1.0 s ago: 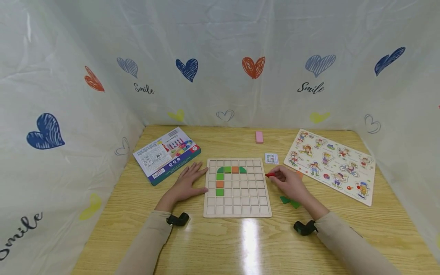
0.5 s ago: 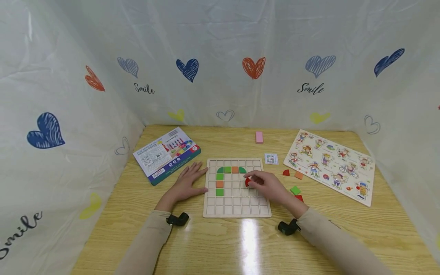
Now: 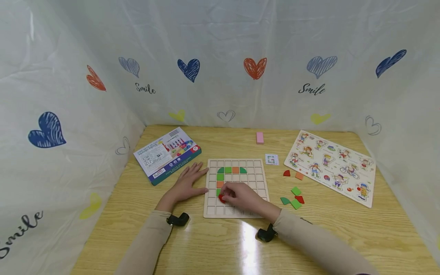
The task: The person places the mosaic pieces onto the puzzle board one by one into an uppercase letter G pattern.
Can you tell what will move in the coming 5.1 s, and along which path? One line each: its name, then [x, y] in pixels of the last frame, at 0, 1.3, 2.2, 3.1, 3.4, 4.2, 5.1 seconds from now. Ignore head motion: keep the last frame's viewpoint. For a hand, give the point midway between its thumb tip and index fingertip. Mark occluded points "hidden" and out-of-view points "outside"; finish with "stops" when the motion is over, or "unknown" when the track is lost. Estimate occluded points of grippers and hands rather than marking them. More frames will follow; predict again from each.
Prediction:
green square mosaic piece: [296, 191] [296, 191] [294, 190] [294, 188] [288, 186] [237, 196] [229, 200]
right hand: [220, 198] [223, 201] [290, 189] [292, 190] [286, 186] [235, 198] [223, 201]

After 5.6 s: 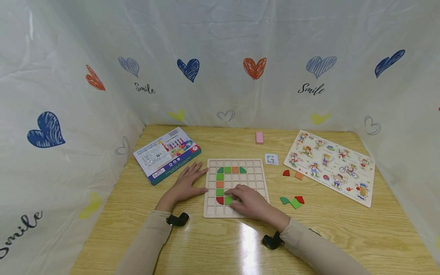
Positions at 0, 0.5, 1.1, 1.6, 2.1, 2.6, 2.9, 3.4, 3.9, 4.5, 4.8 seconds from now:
orange square mosaic piece: [299, 176] [299, 176] [299, 176] [299, 176] [298, 175] [294, 179] [293, 181] [266, 187] [238, 200] stops
right hand: [225, 201] [232, 200] [275, 193] [294, 191] [299, 183] [295, 183] [294, 183] [265, 189] [235, 202] [238, 203] [255, 200]

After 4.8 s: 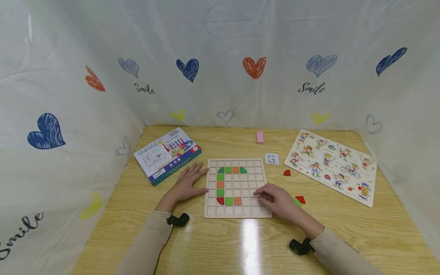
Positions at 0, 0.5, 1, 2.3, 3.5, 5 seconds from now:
teal quarter-circle mosaic piece: [285, 200] [285, 200] [284, 200] [245, 200] stops
green square mosaic piece: [298, 202] [298, 202] [298, 202] [298, 202] hidden [273, 190]
right hand: [255, 200] [287, 196] [282, 201] [243, 203] [277, 194] [272, 191]

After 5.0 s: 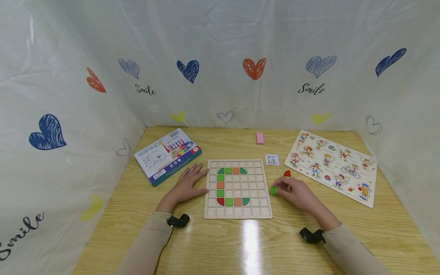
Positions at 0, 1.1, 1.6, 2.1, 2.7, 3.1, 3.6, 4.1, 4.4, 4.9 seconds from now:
green square mosaic piece: [274, 191] [246, 193] stops
red quarter-circle mosaic piece: [287, 173] [287, 173] [287, 174] [287, 176] [286, 180] [276, 183] [249, 183] [244, 185] stops
right hand: [273, 191] [244, 194] [272, 180] [284, 177] [284, 183] [274, 180] [247, 181] [241, 186] stops

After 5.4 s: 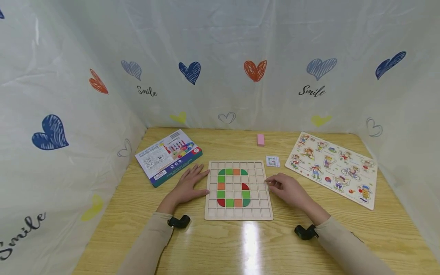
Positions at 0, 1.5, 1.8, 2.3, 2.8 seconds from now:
red quarter-circle mosaic piece: hidden [281, 188] [263, 185] [245, 181] [237, 185]
right hand: [267, 186] [277, 191] [259, 186] [241, 184] [235, 185]

